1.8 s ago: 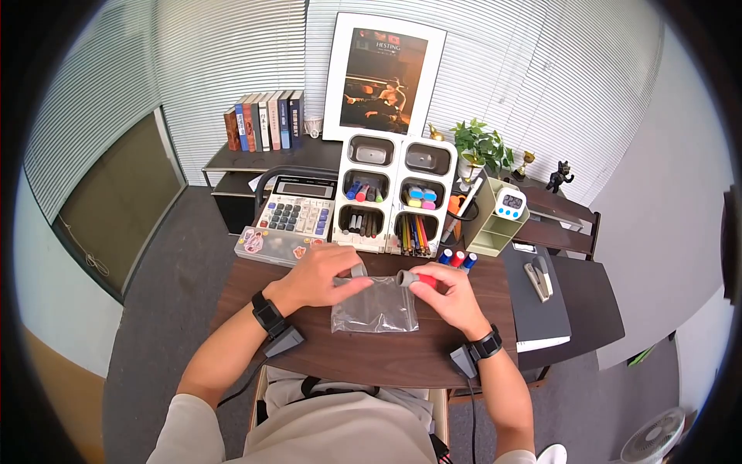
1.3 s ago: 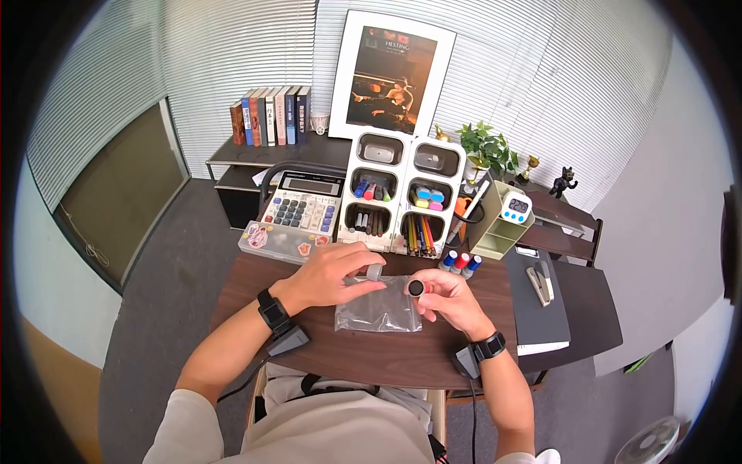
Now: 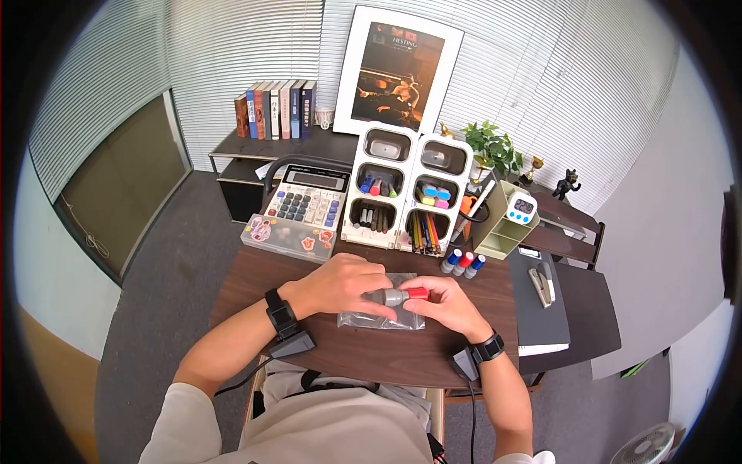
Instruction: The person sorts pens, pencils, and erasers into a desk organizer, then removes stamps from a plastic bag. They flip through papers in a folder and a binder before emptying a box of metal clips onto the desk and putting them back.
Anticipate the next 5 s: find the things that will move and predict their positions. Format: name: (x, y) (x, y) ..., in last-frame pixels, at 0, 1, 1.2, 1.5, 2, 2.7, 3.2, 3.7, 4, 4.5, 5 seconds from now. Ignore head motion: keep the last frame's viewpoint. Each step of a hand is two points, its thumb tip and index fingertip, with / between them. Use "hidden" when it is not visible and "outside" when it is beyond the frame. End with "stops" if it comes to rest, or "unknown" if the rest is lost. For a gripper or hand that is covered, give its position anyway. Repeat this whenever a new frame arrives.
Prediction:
red and grey stamp: (408, 295) (403, 289) (403, 289) (403, 289) (404, 298) (402, 301) (401, 290) (425, 283) (436, 283) (433, 281) (429, 282)
translucent grey stamp cap: (391, 297) (388, 285) (388, 286) (388, 287) (390, 293) (390, 296) (389, 287) (416, 288) (430, 289) (425, 286) (420, 287)
left hand: (388, 320)/(382, 291) (391, 303)/(391, 279) (389, 303)/(392, 279) (389, 302)/(390, 279) (387, 309)/(406, 277) (386, 312)/(408, 281) (390, 301)/(399, 275) (391, 310)/(394, 275) stops
right hand: (404, 306)/(395, 289) (416, 287)/(397, 277) (417, 287)/(398, 280) (415, 288)/(398, 282) (419, 299)/(389, 283) (407, 309)/(387, 289) (409, 296)/(396, 281) (435, 265)/(423, 277) (445, 265)/(441, 278) (443, 264)/(437, 272) (437, 268)/(431, 278)

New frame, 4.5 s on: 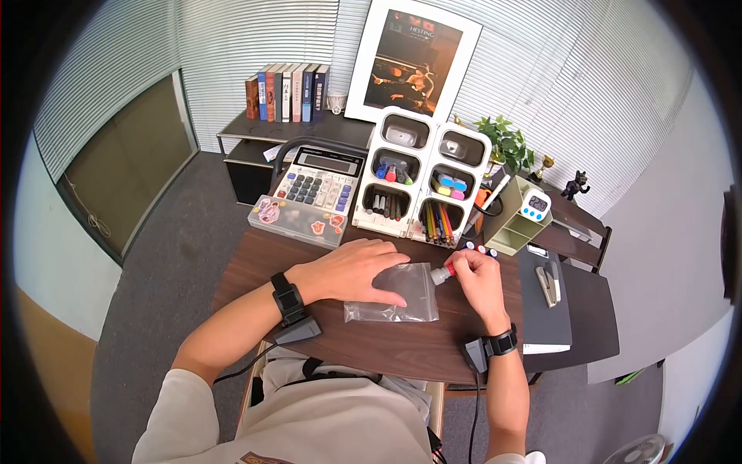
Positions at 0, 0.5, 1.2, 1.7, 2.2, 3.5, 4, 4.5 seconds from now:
red and grey stamp: (444, 273) (441, 274) (428, 275) (409, 281) (393, 291) (401, 277) stops
clear plastic zip bag: (391, 293) (391, 295) (388, 293) (370, 295) (369, 298) (382, 296) stops
translucent grey stamp cap: (436, 277) (431, 279) (418, 279) (395, 283) (382, 294) hidden (390, 273) hidden
left hand: (400, 305)/(402, 261) (398, 305)/(404, 261) (402, 296)/(404, 259) (395, 267)/(399, 263) (393, 273)/(399, 267) (396, 271)/(392, 269) (393, 290)/(395, 267) (392, 278)/(397, 265)
right hand: (456, 256)/(449, 264) (449, 260)/(443, 269) (437, 262)/(427, 269) (416, 291)/(414, 278) (406, 294)/(406, 283) (407, 282)/(414, 269) (412, 281)/(416, 264) (414, 286)/(417, 265)

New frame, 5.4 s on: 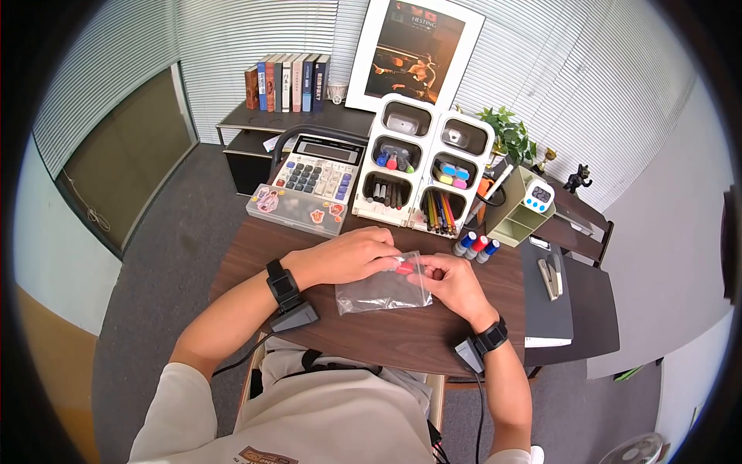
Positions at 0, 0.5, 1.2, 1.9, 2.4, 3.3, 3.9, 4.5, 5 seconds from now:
blue and grey stamp: (488, 251) (488, 251) (488, 251) (488, 251) (489, 249) (414, 277) (418, 276) (477, 264) (478, 276)
translucent grey stamp cap: (482, 258) (482, 258) (482, 258) (482, 258) (481, 258) (404, 278) (410, 274) (388, 233) (399, 250)
left hand: (392, 267)/(396, 257) (392, 266)/(401, 253) (393, 264)/(400, 255) (395, 260)/(400, 251) (396, 246)/(402, 238) (406, 295)/(401, 268) (410, 292)/(400, 269) (394, 251)/(392, 227) (405, 268)/(403, 239)
right hand: (411, 280)/(409, 262) (414, 281)/(410, 267) (416, 282)/(411, 268) (454, 256)/(454, 253) (489, 253)/(494, 243) (414, 287)/(413, 269) (417, 288)/(420, 269) (484, 267)/(471, 258) (491, 274)/(473, 275)

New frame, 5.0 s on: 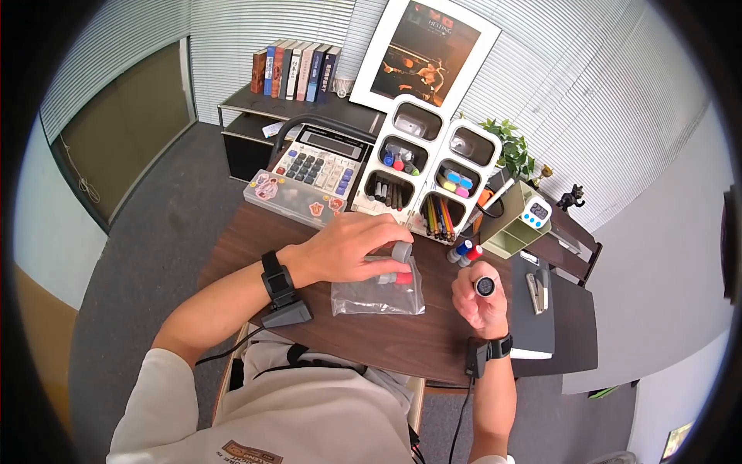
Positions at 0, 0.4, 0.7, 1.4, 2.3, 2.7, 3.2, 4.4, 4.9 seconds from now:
blue and grey stamp: (485, 287) (433, 281) (431, 277) (424, 274) (422, 270) (419, 262) (428, 270) (433, 289) (399, 294)
translucent grey stamp cap: (401, 252) (404, 264) (405, 273) (405, 273) (405, 269) (402, 261) (408, 267) (444, 287) (411, 293)
left hand: (404, 271)/(406, 241) (403, 282)/(408, 251) (401, 292)/(407, 262) (400, 293)/(403, 265) (402, 290)/(407, 262) (398, 279)/(402, 252) (407, 287)/(405, 260) (388, 265)/(387, 261) (388, 266)/(389, 259)
right hand: (488, 284)/(470, 284) (430, 285)/(421, 272) (423, 283)/(420, 267) (416, 284)/(419, 266) (412, 281)/(413, 259) (435, 270)/(431, 252) (420, 284)/(420, 256) (433, 294)/(431, 284) (417, 299)/(414, 284)

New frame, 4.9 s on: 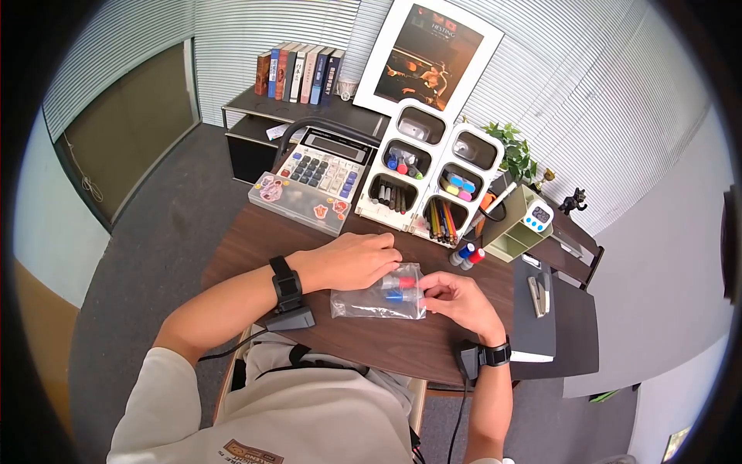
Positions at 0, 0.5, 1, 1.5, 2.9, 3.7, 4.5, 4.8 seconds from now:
red and grey stamp: (401, 282) (401, 280) (399, 278) (399, 271) (401, 265) stops
blue and grey stamp: (402, 296) (400, 295) (399, 292) (401, 284) (405, 279) (393, 278) stops
red and grey stamp: (473, 259) (473, 259) (473, 259) (473, 259) (473, 259) (473, 259) (426, 279) (422, 283)
translucent grey stamp cap: (388, 282) (388, 280) (386, 278) (385, 269) (387, 264) (387, 263) hidden hidden
translucent grey stamp cap: (414, 296) (410, 294) (408, 289) (409, 285) (412, 278) (410, 279) hidden hidden
translucent grey stamp cap: (466, 264) (466, 264) (466, 264) (466, 264) (466, 264) (466, 264) (408, 281) (405, 282)
left hand: (391, 268)/(392, 262) (385, 283)/(394, 260) (377, 301)/(394, 263) (380, 293)/(396, 258) (381, 282)/(387, 259) (385, 278)/(390, 256) (400, 300)/(400, 272) (400, 299)/(400, 275)
right hand: (420, 301)/(417, 287) (413, 304)/(414, 278) (407, 300)/(408, 272) (410, 295)/(416, 273) (414, 288)/(421, 285) (484, 255)/(490, 243) (427, 285)/(429, 268) (415, 292)/(415, 276)

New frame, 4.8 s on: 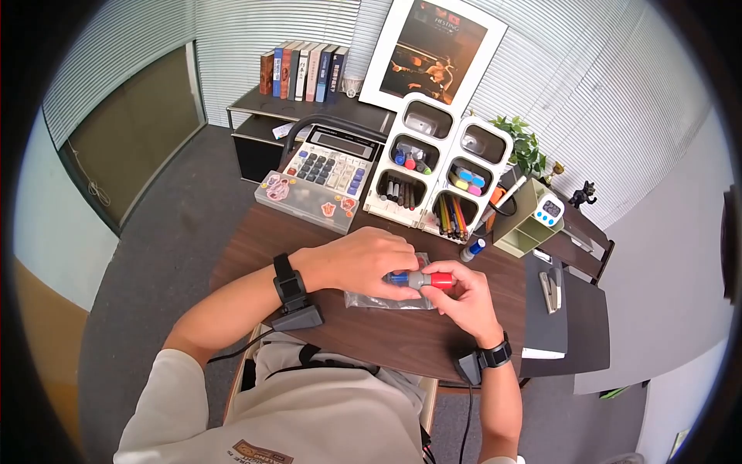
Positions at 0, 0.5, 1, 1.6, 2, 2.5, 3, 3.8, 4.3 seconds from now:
red and grey stamp: (432, 281) (514, 268) (478, 271) (434, 278) (433, 275) (437, 279) (432, 284) (436, 272) (460, 270)
translucent grey stamp cap: (415, 280) (400, 262) (409, 271) (412, 279) (415, 272) (420, 271) (417, 276) (417, 270) (453, 281)
left hand: (410, 297)/(410, 272) (404, 278)/(399, 259) (412, 291)/(407, 264) (406, 303)/(404, 268) (412, 293)/(412, 265) (414, 289)/(433, 257) (411, 294)/(432, 264) (415, 291)/(418, 260) (410, 269)/(412, 254)
right hand: (425, 289)/(425, 273) (523, 264)/(506, 265) (485, 270)/(472, 261) (424, 286)/(424, 269) (422, 284)/(423, 266) (465, 279)/(419, 268) (454, 287)/(417, 266) (432, 288)/(432, 260) (461, 266)/(450, 256)

